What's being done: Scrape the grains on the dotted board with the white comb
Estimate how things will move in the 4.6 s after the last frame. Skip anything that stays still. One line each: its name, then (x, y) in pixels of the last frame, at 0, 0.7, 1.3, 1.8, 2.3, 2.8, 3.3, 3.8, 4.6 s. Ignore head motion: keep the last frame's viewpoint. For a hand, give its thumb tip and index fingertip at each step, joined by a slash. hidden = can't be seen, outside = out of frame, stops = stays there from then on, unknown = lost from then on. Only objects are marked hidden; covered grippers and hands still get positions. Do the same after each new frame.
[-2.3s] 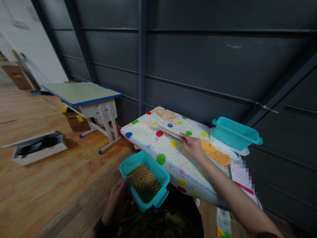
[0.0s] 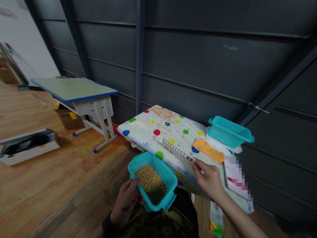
white slotted comb: (178, 152) (178, 134) (173, 134) (177, 136) (179, 137) (181, 139) (182, 137) (180, 139) (174, 154)
right hand: (193, 162)/(188, 163) (188, 142)/(186, 147) (184, 144)/(184, 151) (188, 142)/(190, 150) (189, 141)/(193, 149) (192, 145)/(192, 151) (194, 143)/(194, 147) (192, 144)/(194, 150) (189, 162)/(187, 169)

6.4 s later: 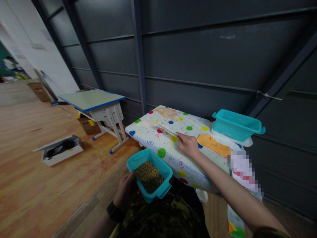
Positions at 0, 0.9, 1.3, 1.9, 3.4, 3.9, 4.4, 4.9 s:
white slotted comb: (167, 130) (169, 131) (171, 121) (181, 119) (161, 126) stops
right hand: (178, 138)/(174, 135) (178, 132)/(181, 132) (179, 123)/(181, 122) (190, 122)/(188, 122) (171, 133)/(171, 134) (172, 132)/(170, 132) (164, 129)/(163, 135) (164, 132)/(163, 137)

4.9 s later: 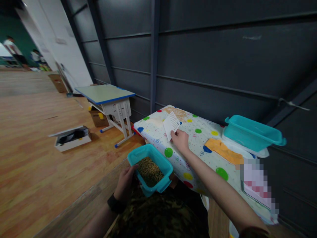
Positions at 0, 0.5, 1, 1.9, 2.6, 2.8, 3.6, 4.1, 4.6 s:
teal tub of grains: (150, 169) (150, 169) (149, 168) hidden (150, 169) (150, 168) (150, 165) (150, 161) (151, 162)
white slotted comb: (171, 125) (179, 121) (181, 121) (174, 126) (168, 130) (168, 130) (173, 126) (170, 134) (181, 126)
right hand: (172, 131)/(170, 137) (180, 126)/(178, 131) (182, 127)/(181, 132) (184, 131)/(180, 129) (179, 135)/(174, 133) (180, 135)/(175, 134) (182, 131)/(187, 140) (179, 139)/(189, 146) (188, 130)/(194, 140)

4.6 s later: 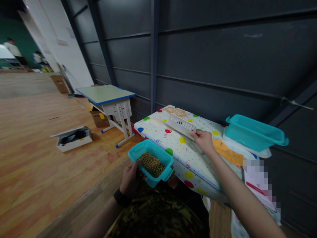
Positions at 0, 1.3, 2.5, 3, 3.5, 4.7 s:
white slotted comb: (181, 126) (177, 129) (174, 130) (170, 134) (166, 139) (175, 128)
right hand: (189, 130)/(195, 140) (186, 135)/(185, 138) (183, 135)/(183, 141) (179, 139)/(188, 148) (175, 145)/(185, 153) (184, 134)/(182, 137)

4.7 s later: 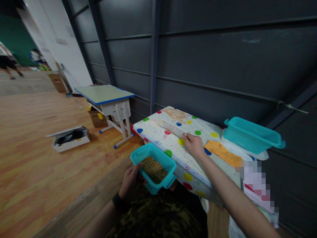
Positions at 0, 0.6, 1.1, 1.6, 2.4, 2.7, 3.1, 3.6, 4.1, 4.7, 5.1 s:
white slotted comb: (174, 130) (173, 129) (175, 129) (172, 133) (172, 133) (173, 133) (172, 133) (169, 135) (162, 139) (171, 129) (169, 132)
right hand: (183, 136)/(181, 138) (183, 136)/(181, 138) (184, 136)/(183, 140) (183, 137)/(182, 143) (182, 138)/(182, 145) (182, 138)/(183, 144) (181, 138)/(183, 146) (178, 140)/(186, 150) (172, 146)/(181, 157) (179, 138)/(182, 146) (177, 138)/(180, 147)

